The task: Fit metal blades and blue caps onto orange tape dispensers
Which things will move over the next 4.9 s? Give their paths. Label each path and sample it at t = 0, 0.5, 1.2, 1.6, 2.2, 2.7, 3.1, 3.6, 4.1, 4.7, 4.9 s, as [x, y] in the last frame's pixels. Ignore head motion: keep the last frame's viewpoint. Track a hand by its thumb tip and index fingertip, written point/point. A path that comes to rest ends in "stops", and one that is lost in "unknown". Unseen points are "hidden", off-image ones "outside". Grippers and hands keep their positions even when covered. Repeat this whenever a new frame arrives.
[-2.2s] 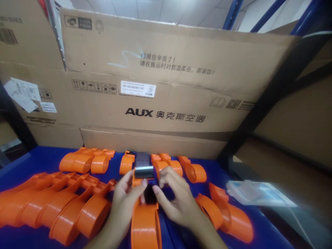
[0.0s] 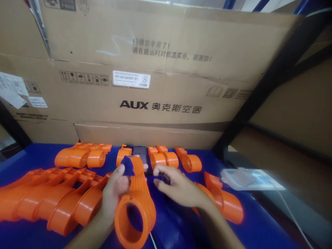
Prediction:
orange tape dispenser: [135, 204] [138, 207] [143, 191] [143, 186] [142, 180] [136, 169] [135, 168] [156, 173] hidden [101, 153] [103, 154]
small blue cap: [128, 166] [142, 174] [137, 170] [139, 174] [137, 175] [144, 175] [143, 172] [164, 168] [153, 133] [117, 142] hidden
long blue cover: [162, 183] [158, 180] [159, 169] [160, 172] [158, 172] [157, 180] [157, 178] [171, 169] [151, 154] hidden hidden
left hand: [126, 162]/[145, 161] [138, 170]/[142, 161] [137, 170]/[131, 155] [141, 174]/[132, 156] [139, 176]/[131, 154] [141, 172]/[131, 158] [140, 171]/[129, 161] [156, 193]/[145, 158] [124, 156]/[121, 144] [111, 143]/[107, 140] [115, 145]/[110, 142]
right hand: [156, 179]/[158, 182] [153, 163]/[159, 172] [154, 172]/[152, 158] [154, 175]/[151, 162] [150, 180]/[151, 157] [145, 185]/[148, 161] [146, 185]/[148, 160] [171, 172]/[167, 150] [180, 167]/[163, 148] [192, 154]/[165, 149] [193, 153]/[163, 156]

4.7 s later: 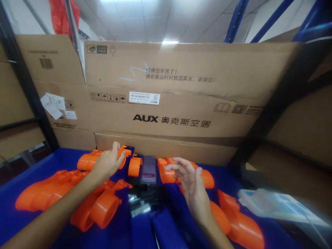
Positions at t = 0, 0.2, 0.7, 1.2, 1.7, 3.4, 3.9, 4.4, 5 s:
orange tape dispenser: [111, 161] [111, 161] [111, 161] [110, 159] [141, 182] [124, 166] [126, 168] [140, 186] [142, 185]
left hand: [124, 151]/[120, 149] [127, 154]/[123, 151] [117, 159]/[121, 154] [107, 167]/[120, 153] [129, 204]/[155, 183] [123, 165]/[131, 175] [129, 168]/[134, 179] [145, 175]/[146, 179] [146, 175]/[149, 179]
right hand: [199, 167]/[173, 160] [200, 166]/[171, 167] [201, 165]/[172, 172] [199, 165]/[171, 173] [167, 170]/[162, 161] [152, 209]/[147, 211] [157, 195]/[153, 199] [172, 167]/[170, 170] [172, 167]/[170, 172]

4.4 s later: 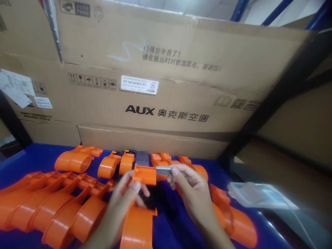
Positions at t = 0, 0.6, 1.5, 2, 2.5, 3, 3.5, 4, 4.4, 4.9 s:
orange tape dispenser: [139, 211] [141, 211] [143, 214] [142, 213] [127, 213] [131, 213] [144, 218] [149, 220] [139, 221] [144, 221]
metal blade: [164, 170] [164, 169] [160, 170] [154, 166] [134, 161] [137, 163] [142, 170] [146, 174] [142, 171] [141, 170]
black roller: hidden hidden hidden hidden hidden [151, 190] [154, 175] [149, 180] [142, 176] [141, 176]
left hand: [140, 177]/[141, 180] [141, 178]/[144, 181] [146, 181]/[147, 186] [141, 177]/[142, 183] [130, 171]/[134, 187] [131, 171]/[133, 179] [146, 185]/[143, 177] [150, 192]/[150, 181] [142, 192]/[144, 189] [146, 188]/[146, 190]
right hand: [172, 167]/[169, 170] [172, 167]/[169, 172] [166, 171]/[163, 177] [167, 174]/[162, 172] [156, 179]/[150, 177] [152, 191]/[147, 186] [162, 179]/[158, 172] [160, 183]/[153, 171] [173, 197]/[169, 192] [176, 200]/[173, 196]

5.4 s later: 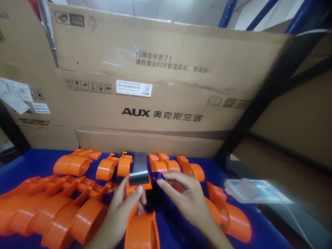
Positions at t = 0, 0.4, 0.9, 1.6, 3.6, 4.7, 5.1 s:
orange tape dispenser: [141, 218] [142, 217] [142, 217] [141, 219] hidden [145, 220] [152, 203]
small blue cap: [159, 177] [155, 184] [153, 187] [150, 190] hidden [137, 190] [132, 188]
left hand: [142, 185]/[142, 187] [142, 185]/[142, 185] [142, 185]/[142, 180] [142, 186]/[143, 181] unknown
right hand: [160, 179]/[159, 179] [158, 184]/[158, 186] [157, 187]/[156, 190] [154, 192]/[152, 198] [171, 198]/[164, 199] [161, 178]/[151, 168] [161, 189]/[154, 166]

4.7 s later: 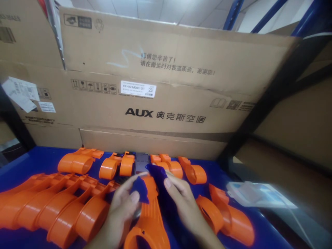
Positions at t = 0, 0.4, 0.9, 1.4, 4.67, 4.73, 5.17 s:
orange tape dispenser: [148, 220] [156, 204] [153, 199] [151, 195] [94, 166] stops
left hand: [139, 190]/[145, 174] [136, 189]/[132, 167] [140, 193]/[130, 166] [141, 196]/[131, 166] [100, 151]/[101, 154] [95, 150]/[99, 148] [85, 168]/[100, 158]
right hand: [164, 178]/[154, 168] [164, 190]/[157, 167] [160, 192]/[153, 172] [160, 195]/[156, 168] [194, 182]/[160, 168] [194, 180]/[161, 168] [191, 174]/[165, 165]

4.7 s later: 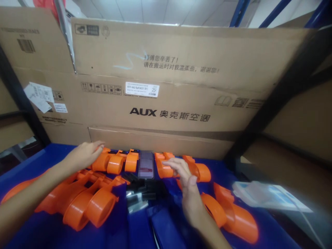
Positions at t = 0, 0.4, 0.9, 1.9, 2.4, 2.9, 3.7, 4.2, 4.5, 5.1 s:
orange tape dispenser: [93, 156] [90, 157] [92, 143] hidden hidden [136, 194] [143, 196] [143, 197] [146, 199] [147, 198]
metal blade: hidden hidden hidden hidden hidden hidden [165, 165] [164, 166] [160, 166] [157, 165]
left hand: [103, 147]/[106, 145] [94, 163]/[107, 155] [89, 147]/[98, 135] unknown
right hand: [194, 175]/[164, 163] [193, 170]/[168, 161] [189, 169]/[168, 161] [163, 173]/[157, 173] [152, 205]/[148, 208] [161, 187]/[160, 188] [173, 163]/[170, 167] [171, 163]/[169, 168] [167, 166]/[165, 169] [171, 166]/[170, 181]

